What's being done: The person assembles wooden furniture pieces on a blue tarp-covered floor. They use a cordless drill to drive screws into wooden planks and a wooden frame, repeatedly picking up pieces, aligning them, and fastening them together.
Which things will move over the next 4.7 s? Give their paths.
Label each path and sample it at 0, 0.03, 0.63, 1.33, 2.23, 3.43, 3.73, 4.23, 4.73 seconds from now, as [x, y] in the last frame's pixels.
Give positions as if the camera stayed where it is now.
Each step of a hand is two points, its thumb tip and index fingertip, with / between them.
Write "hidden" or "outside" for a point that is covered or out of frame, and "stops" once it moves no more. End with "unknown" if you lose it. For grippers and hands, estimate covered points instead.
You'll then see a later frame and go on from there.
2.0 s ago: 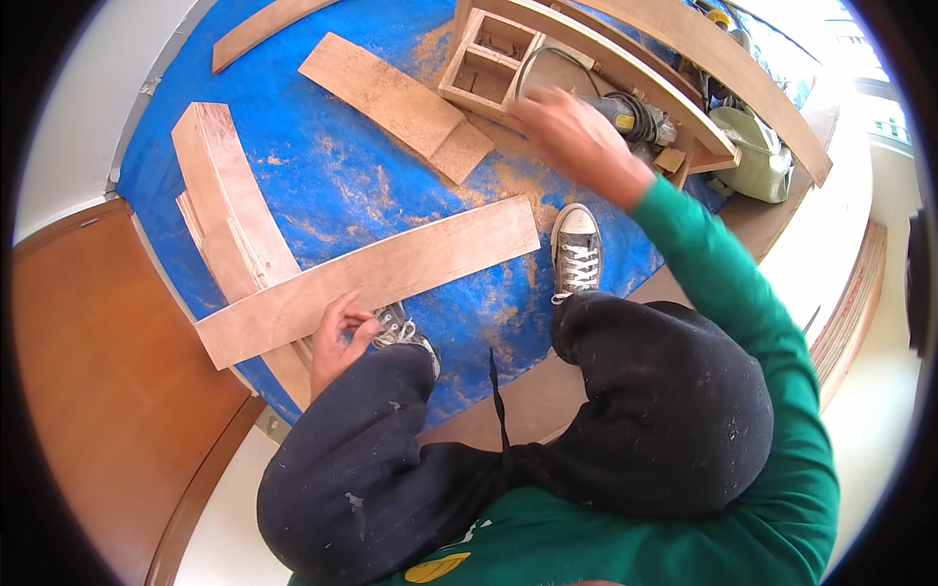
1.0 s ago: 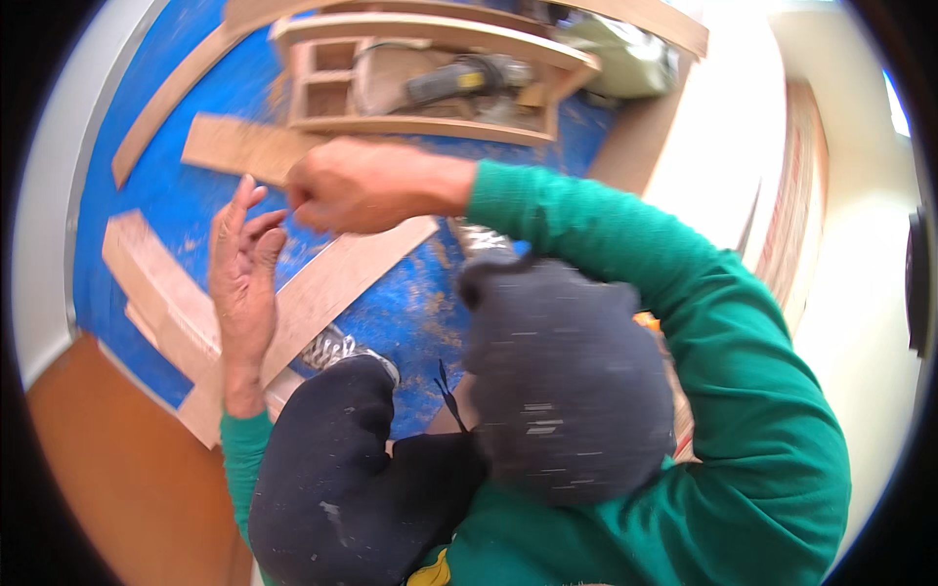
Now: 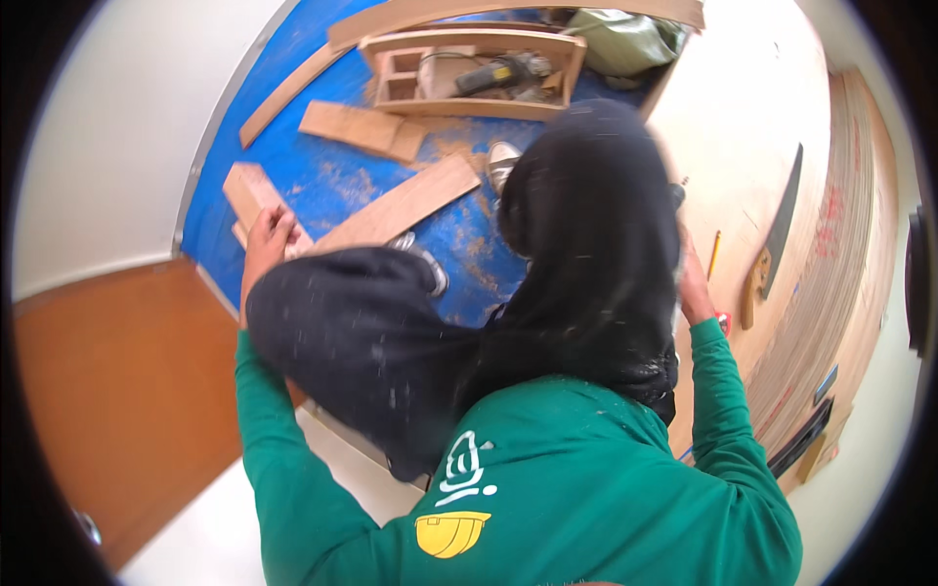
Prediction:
long plywood plank: [378, 221] [378, 221] [378, 221] [335, 210] [331, 207] [346, 208] [364, 171] [379, 172] [421, 176]
orange cordless drill: [679, 198] [680, 193] outside [507, 189] [508, 196] [511, 201] [506, 181] [503, 189] [499, 189]
black screw: hidden hidden hidden hidden [414, 206] hidden hidden [439, 205] [458, 209]
left hand: [288, 214]/[289, 215] [290, 215]/[291, 215] [352, 215]/[345, 213] [334, 193]/[332, 191] [414, 206]/[417, 200] [366, 186]/[364, 185] [388, 153]/[387, 144] [441, 206]/[441, 205] [458, 208]/[460, 206]
right hand: [664, 240]/[667, 221] [673, 240]/[672, 221] outside [485, 208]/[485, 200] [484, 215]/[488, 211] [486, 222]/[490, 216] [483, 203]/[485, 197] [486, 214]/[490, 209] [489, 215]/[493, 208]

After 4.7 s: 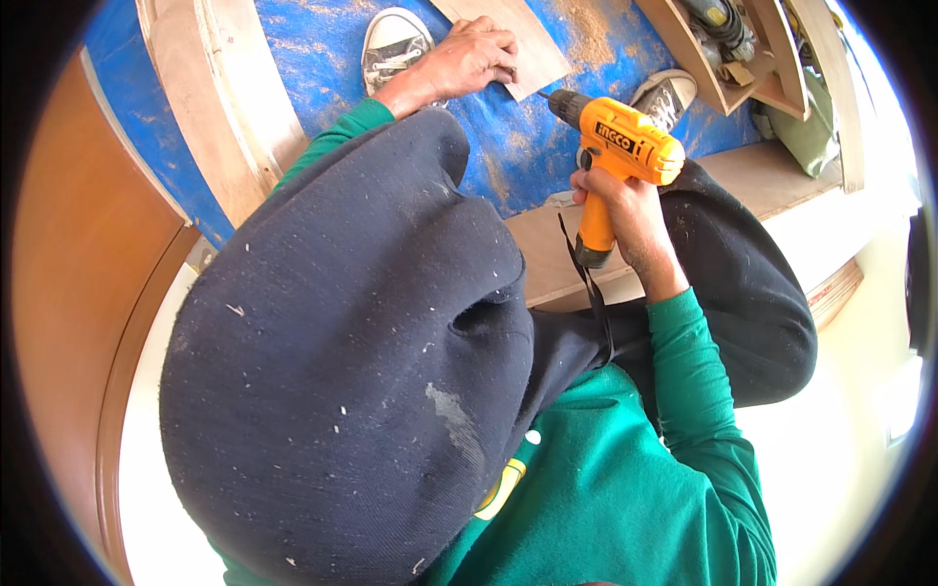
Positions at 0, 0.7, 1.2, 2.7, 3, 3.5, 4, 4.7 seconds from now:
orange cordless drill: [619, 152] [614, 153] [605, 136] [610, 132] [614, 133] [615, 130] [625, 130] [617, 125]
black screw: [506, 79] [501, 55] [508, 66] [511, 67] [514, 66] [513, 66] [521, 67] [521, 66]
left hand: [508, 79]/[511, 77] [501, 57]/[505, 55] [498, 60]/[509, 59] [510, 61]/[517, 61] [513, 61]/[520, 60] [510, 62]/[515, 68] [521, 61]/[521, 70] [523, 63]/[530, 58]
right hand: [585, 175]/[584, 154] [577, 181]/[575, 165] [576, 168]/[570, 130] [575, 155]/[575, 133] [578, 156]/[577, 134] [583, 156]/[581, 133] [589, 158]/[587, 132] [584, 150]/[585, 127]

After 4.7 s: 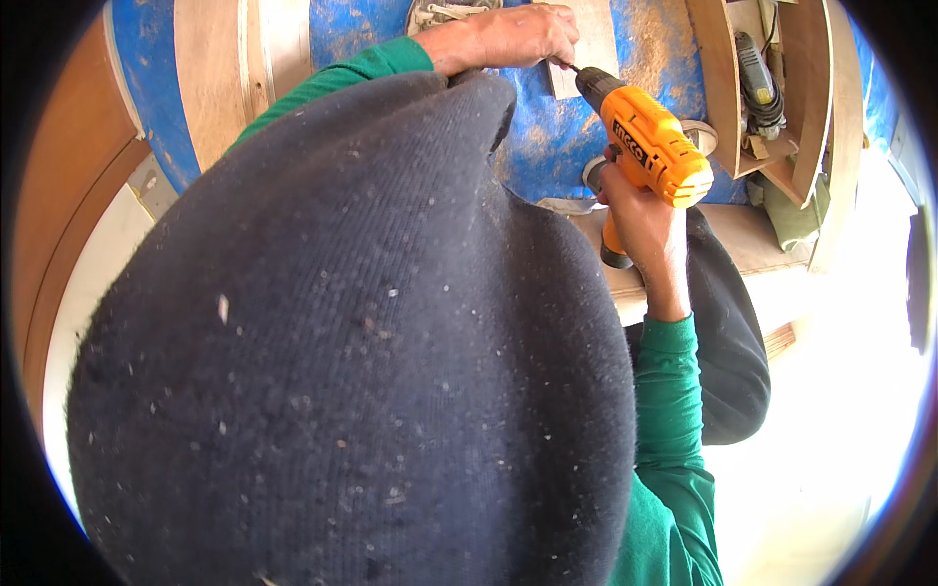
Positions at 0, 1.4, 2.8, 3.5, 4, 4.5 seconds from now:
orange cordless drill: [648, 155] [645, 157] [636, 142] [696, 203] [773, 285] [753, 292]
left hand: [558, 61]/[566, 59] [563, 70]/[567, 65] [570, 61]/[569, 53] [541, 46]/[561, 34] outside outside
right hand: [609, 168]/[613, 146] [609, 171]/[612, 145] [600, 157]/[602, 126] [641, 224]/[654, 192] [708, 297]/[710, 264] [705, 306]/[703, 269]

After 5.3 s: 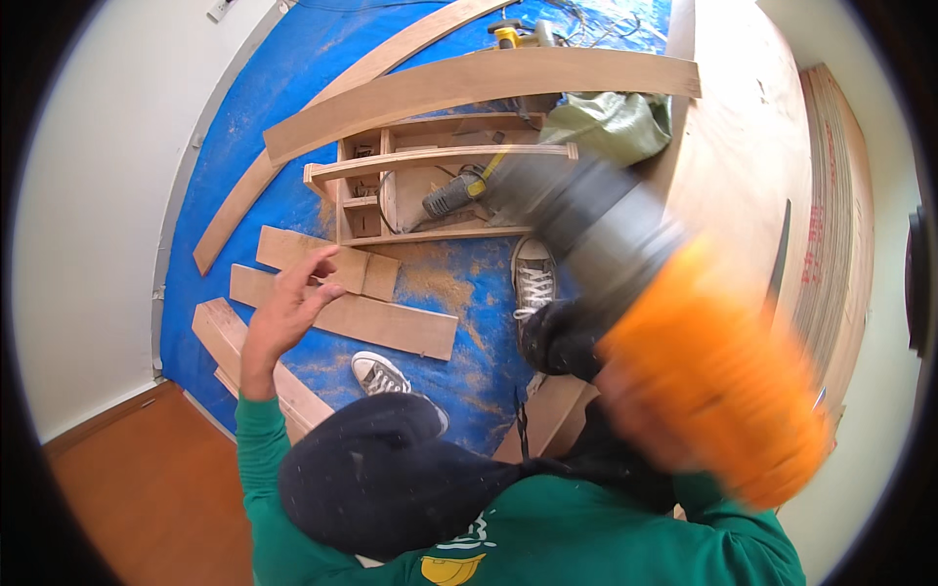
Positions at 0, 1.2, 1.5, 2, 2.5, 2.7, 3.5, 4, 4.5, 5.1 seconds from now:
orange cordless drill: [696, 359] [663, 446] [663, 446] [663, 446] [663, 446] [663, 446] [663, 446] [663, 446] [663, 446] hidden
small cardboard screw box: hidden [763, 536] [756, 519] [748, 519] [772, 383] [750, 310] [739, 300] stops
black screw: hidden hidden hidden hidden hidden hidden [728, 282] [795, 296] hidden hidden
left hand: [337, 293]/[335, 252] [325, 265]/[325, 255] [313, 265]/[314, 259] [326, 321]/[326, 298] [321, 382]/[314, 341] [298, 411]/[290, 371] [290, 446]/[279, 408] [422, 508]/[406, 482] [658, 506]/[670, 485] [169, 406]/[173, 387]
right hand: [623, 378]/[625, 315] [764, 485]/[767, 490] [742, 528]/[750, 527] [733, 526]/[736, 526] [749, 391]/[748, 390] [731, 315]/[730, 316] [735, 283]/[737, 278] [804, 308]/[790, 312] [694, 456]/[659, 458] [655, 434]/[670, 406]

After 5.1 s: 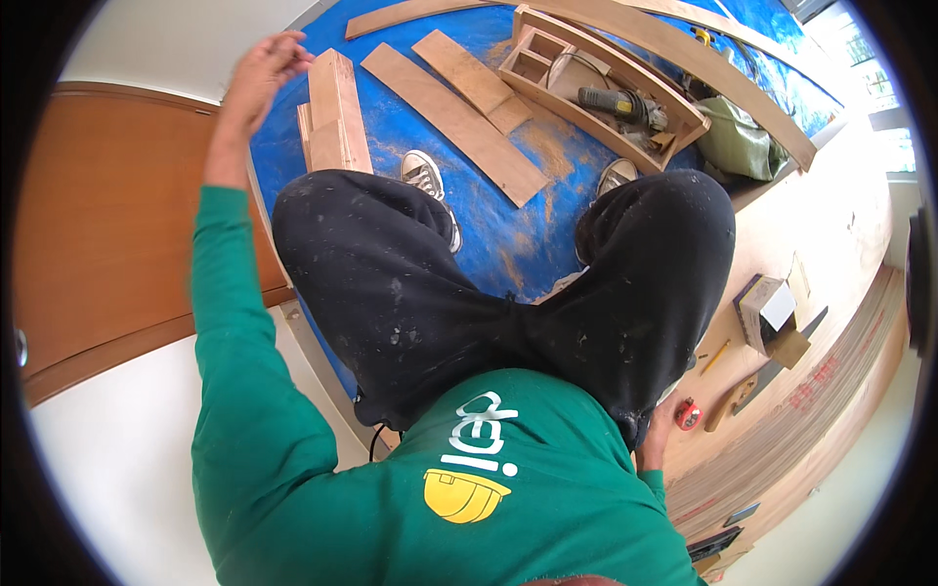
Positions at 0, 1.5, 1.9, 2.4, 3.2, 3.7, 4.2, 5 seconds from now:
orange cordless drill: hidden [499, 111] [486, 92] [453, 70] [425, 62] [410, 58] [408, 58] [441, 67]
left hand: [296, 39]/[308, 37] [407, 94]/[409, 94] stops
right hand: [638, 400]/[665, 384] [502, 151]/[509, 144] [488, 123]/[490, 119] [455, 96]/[455, 94] [424, 83]/[429, 81] [409, 76]/[415, 76] [405, 71]/[411, 69] [399, 69]/[405, 69]

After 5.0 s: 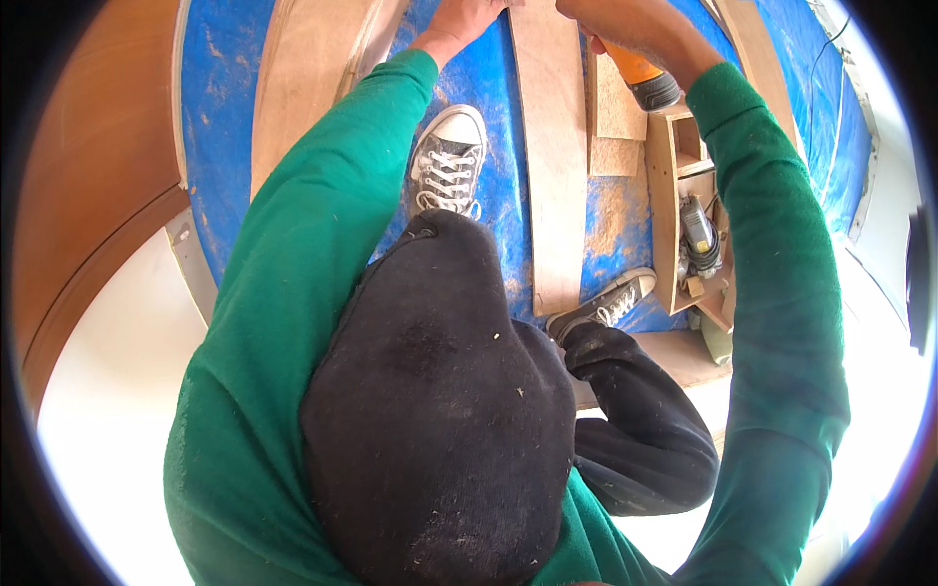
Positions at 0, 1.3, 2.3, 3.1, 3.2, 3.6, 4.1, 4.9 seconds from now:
orange cordless drill: [633, 62] [630, 67] [691, 518] [573, 473] [573, 473] [573, 473] [573, 473] hidden
left hand: outside [521, 23]/outside [401, 40]/outside [695, 470]/[742, 445] [679, 463]/[727, 441] [702, 438]/[749, 406] [667, 562]/[694, 566] [632, 66]/[621, 47]
right hand: outside [575, 5]/outside [672, 503]/[679, 497] [559, 447]/[568, 441] [607, 460]/[607, 456] [633, 442]/[634, 439] [660, 542]/[668, 533] [550, 448]/[574, 445]

